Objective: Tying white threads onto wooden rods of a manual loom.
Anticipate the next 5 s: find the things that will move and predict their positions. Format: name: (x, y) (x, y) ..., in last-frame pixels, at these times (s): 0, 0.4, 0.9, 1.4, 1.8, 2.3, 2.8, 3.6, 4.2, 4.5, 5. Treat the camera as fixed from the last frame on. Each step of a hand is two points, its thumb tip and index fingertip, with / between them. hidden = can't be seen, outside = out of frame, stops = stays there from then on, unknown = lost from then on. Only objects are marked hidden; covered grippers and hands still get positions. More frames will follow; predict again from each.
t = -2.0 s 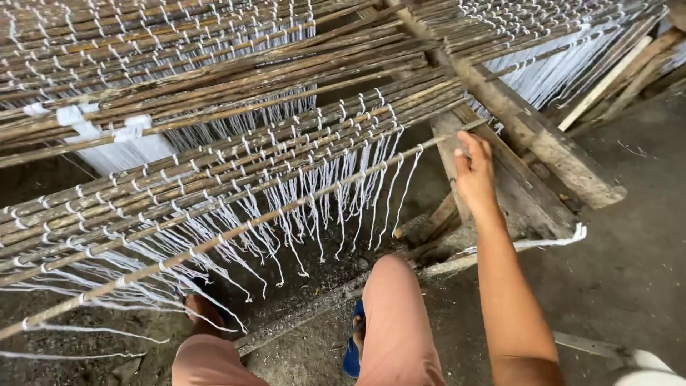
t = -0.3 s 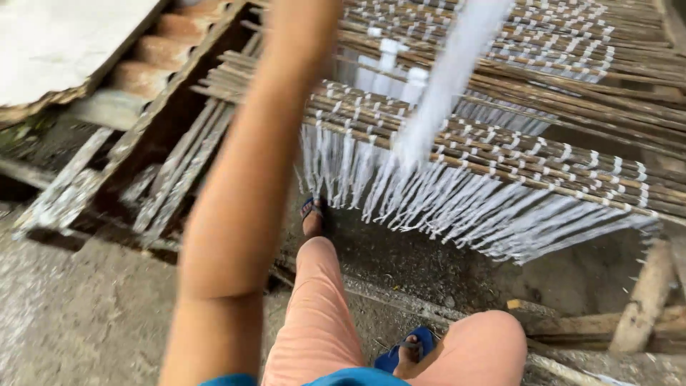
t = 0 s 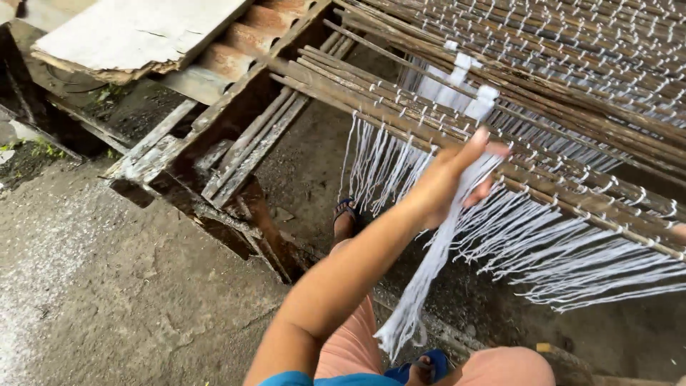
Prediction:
light brown wooden rod: hidden (453, 203) (470, 209) (462, 206) (461, 216) stops
bundle of white threads: (442, 244) (411, 222) (450, 229) (445, 220) (450, 219) (447, 218) (446, 218) (448, 214) (427, 213) stops
left hand: (484, 133)/(518, 152) (421, 184)/(435, 180) (452, 188)/(459, 204) (454, 223)/(448, 208) (454, 218)/(454, 221) (451, 217)/(454, 223) (448, 215)/(449, 219) (450, 217)/(452, 223) (429, 219)/(426, 223) (429, 215)/(432, 214) (427, 218)/(430, 219)

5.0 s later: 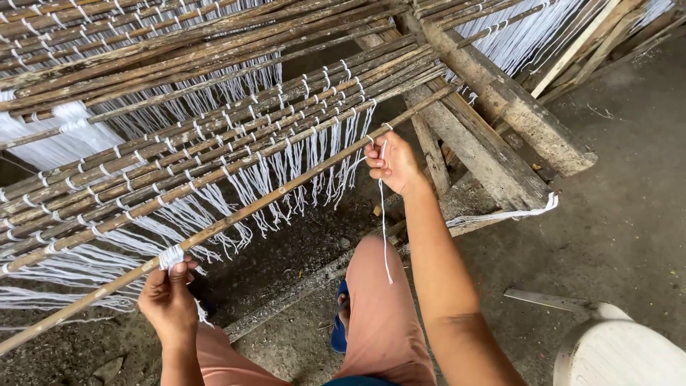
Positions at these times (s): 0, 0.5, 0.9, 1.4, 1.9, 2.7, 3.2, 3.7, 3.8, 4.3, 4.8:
bundle of white threads: (173, 261) (184, 244) (184, 248) (188, 248) (186, 247) (184, 246) (190, 251) (192, 248) (192, 250) (170, 256) (146, 270)
left hand: (181, 264)/(185, 261) (182, 250)/(193, 255) (181, 258)/(191, 263) (178, 259)/(187, 260) (181, 260)/(190, 261) (174, 262)/(183, 262) (212, 255)/(211, 254) (211, 251)/(214, 252) (213, 252)/(214, 253) (181, 263)/(185, 269) (155, 270)/(173, 281)
right hand: (379, 139)/(378, 146) (307, 254)/(313, 262) (198, 249)/(199, 241) (235, 222)/(234, 222) (203, 249)/(199, 241) (272, 195)/(272, 196) (291, 189)/(286, 190) (255, 278)/(252, 293) (260, 280)/(258, 293) (227, 235)/(221, 232) (223, 223)/(214, 229)

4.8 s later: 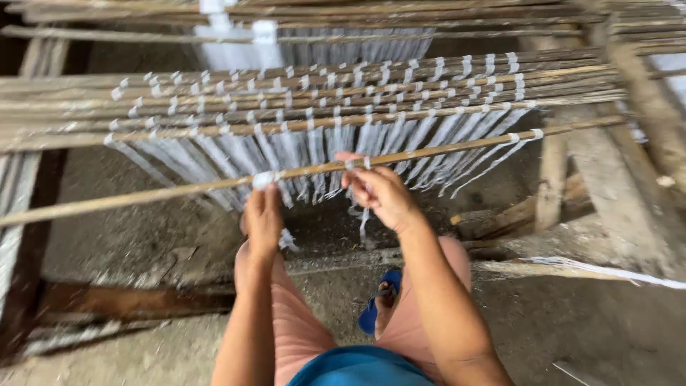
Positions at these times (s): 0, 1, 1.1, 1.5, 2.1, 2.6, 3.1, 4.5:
bundle of white threads: (265, 182) (253, 190) (253, 192) (256, 191) (275, 188) (271, 188) (270, 186) (261, 187)
left hand: (272, 185)/(280, 200) (264, 189)/(275, 198) (263, 190)/(276, 198) (264, 192)/(272, 204) (280, 197)/(281, 192) (276, 196)/(275, 198) (269, 192)/(278, 194) (261, 188)/(275, 194)
right hand: (353, 166)/(341, 168) (467, 156)/(451, 163) (471, 154)/(453, 163) (447, 177)/(423, 194) (300, 211)/(298, 204) (280, 192)/(281, 186) (303, 176)/(298, 176) (353, 182)/(342, 188)

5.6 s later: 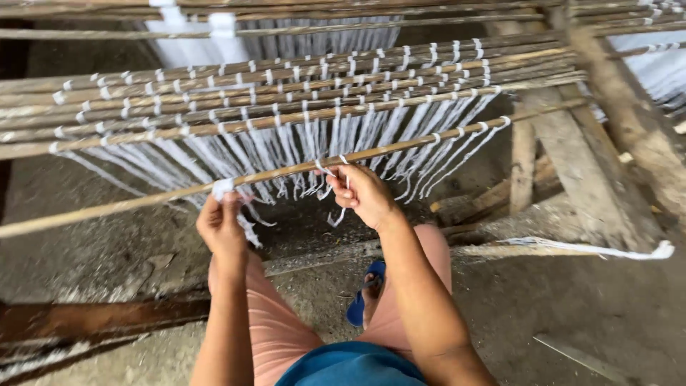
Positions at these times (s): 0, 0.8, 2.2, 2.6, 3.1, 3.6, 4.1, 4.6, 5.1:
left hand: (231, 190)/(240, 195) (238, 190)/(247, 195) (225, 206)/(231, 199) (229, 207)/(234, 203) (235, 207)/(243, 202) (224, 204)/(237, 206) (224, 204)/(234, 204) (229, 205)/(239, 206) (225, 209)/(237, 213)
right hand: (338, 164)/(329, 171) (367, 196)/(356, 203) (238, 187)/(239, 183) (261, 182)/(260, 179) (267, 180)/(263, 183) (325, 169)/(313, 174) (344, 157)/(331, 168) (342, 180)/(320, 202) (343, 193)/(342, 207)

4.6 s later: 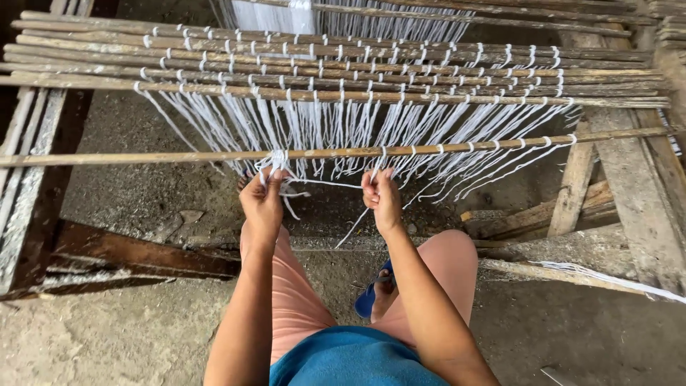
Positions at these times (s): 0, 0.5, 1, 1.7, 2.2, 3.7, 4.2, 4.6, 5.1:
bundle of white threads: (278, 163) (276, 165) (277, 165) (279, 163) (278, 159) (277, 163) (256, 161) (262, 160) (260, 170)
left hand: (279, 171)/(288, 174) (275, 174)/(285, 179) (272, 175)/(280, 185) (284, 172)/(293, 183) (276, 171)/(286, 182) (272, 171)/(286, 178) (257, 168)/(271, 171) (263, 169)/(270, 170) (263, 178)/(273, 179)
right hand: (389, 167)/(363, 186) (383, 182)/(379, 195) (384, 182)/(376, 200) (318, 215)/(313, 202) (342, 187)/(338, 189) (349, 198)/(338, 204) (343, 220)/(334, 227) (338, 235)/(338, 238) (316, 167)/(299, 172)

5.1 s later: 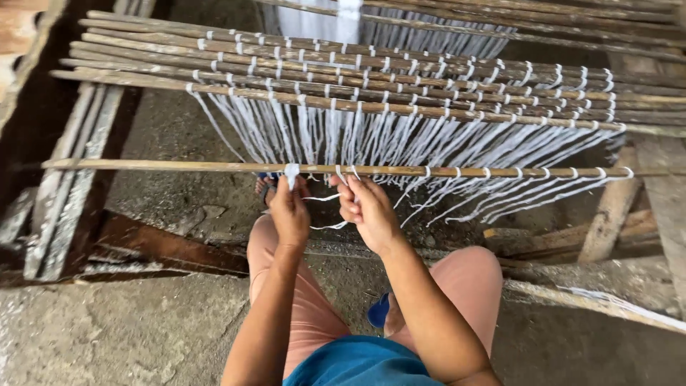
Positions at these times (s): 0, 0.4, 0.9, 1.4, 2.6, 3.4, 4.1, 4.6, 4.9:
bundle of white threads: (292, 175) (291, 175) (293, 174) (294, 179) (281, 176) (255, 167) (262, 169) (237, 170) (238, 164)
left hand: (294, 182)/(304, 185) (296, 181)/(309, 189) (291, 187)/(303, 183) (289, 193)/(294, 189) (268, 184)/(278, 180) (257, 171)/(267, 174) (257, 184)/(263, 182) (230, 183)/(239, 180) (231, 174)/(241, 175)
right hand: (349, 177)/(332, 180) (384, 173)/(363, 182) (351, 262)/(363, 253) (301, 182)/(303, 178) (321, 171)/(319, 171) (337, 170)/(310, 189) (307, 244)/(313, 252) (280, 178)/(272, 184) (302, 183)/(291, 190)

